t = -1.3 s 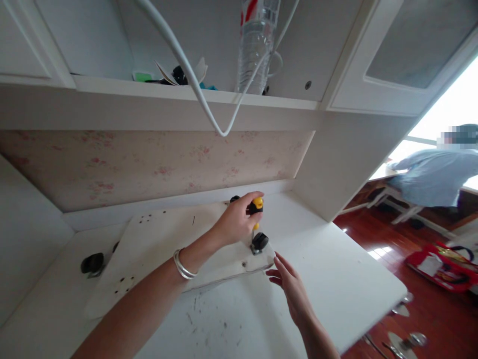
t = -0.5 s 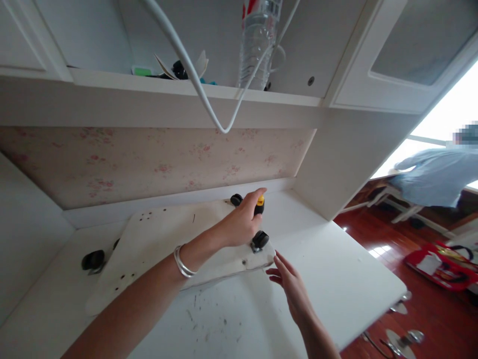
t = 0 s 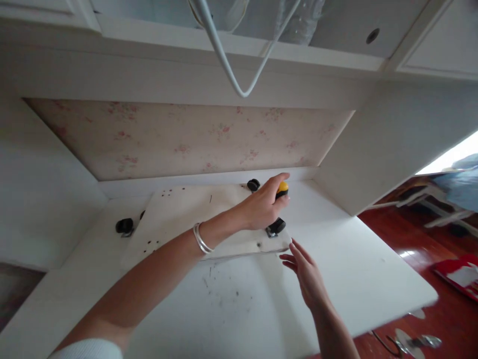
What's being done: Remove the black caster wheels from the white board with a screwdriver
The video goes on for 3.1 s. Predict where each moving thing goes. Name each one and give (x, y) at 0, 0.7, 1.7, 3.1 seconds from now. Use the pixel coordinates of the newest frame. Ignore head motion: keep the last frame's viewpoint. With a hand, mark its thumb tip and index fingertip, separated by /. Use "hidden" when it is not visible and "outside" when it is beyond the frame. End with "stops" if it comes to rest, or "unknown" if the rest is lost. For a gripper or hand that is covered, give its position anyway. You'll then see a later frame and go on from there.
left hand: (289, 198)/(292, 177) (287, 201)/(286, 186) (285, 194)/(294, 173) (281, 195)/(283, 185)
right hand: (289, 243)/(287, 238) (288, 243)/(287, 238) (304, 225)/(308, 216) (278, 202)/(286, 166)

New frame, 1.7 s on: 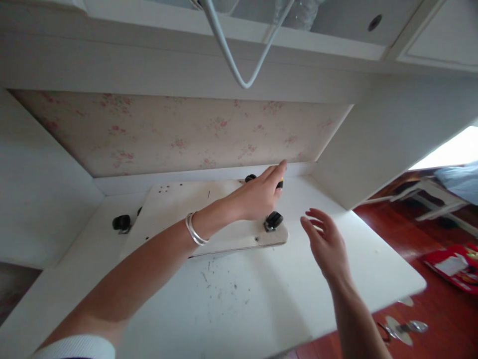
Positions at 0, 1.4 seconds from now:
left hand: (283, 189)/(292, 167) (279, 189)/(281, 180)
right hand: (302, 220)/(306, 211) (277, 197)/(284, 160)

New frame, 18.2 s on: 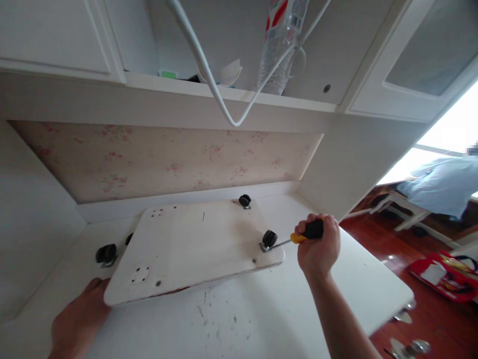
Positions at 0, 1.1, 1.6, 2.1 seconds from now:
yellow and black screwdriver: (298, 237) (287, 231) (285, 228) (286, 227)
right hand: (328, 218)/(321, 221) (297, 204)/(294, 213) (286, 206)/(301, 219) (283, 212)/(292, 209)

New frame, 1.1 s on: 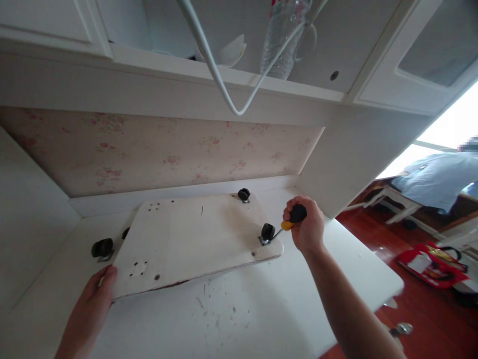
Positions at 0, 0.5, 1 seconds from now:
right hand: (298, 197)/(295, 207) (287, 200)/(302, 212) (284, 206)/(293, 203)

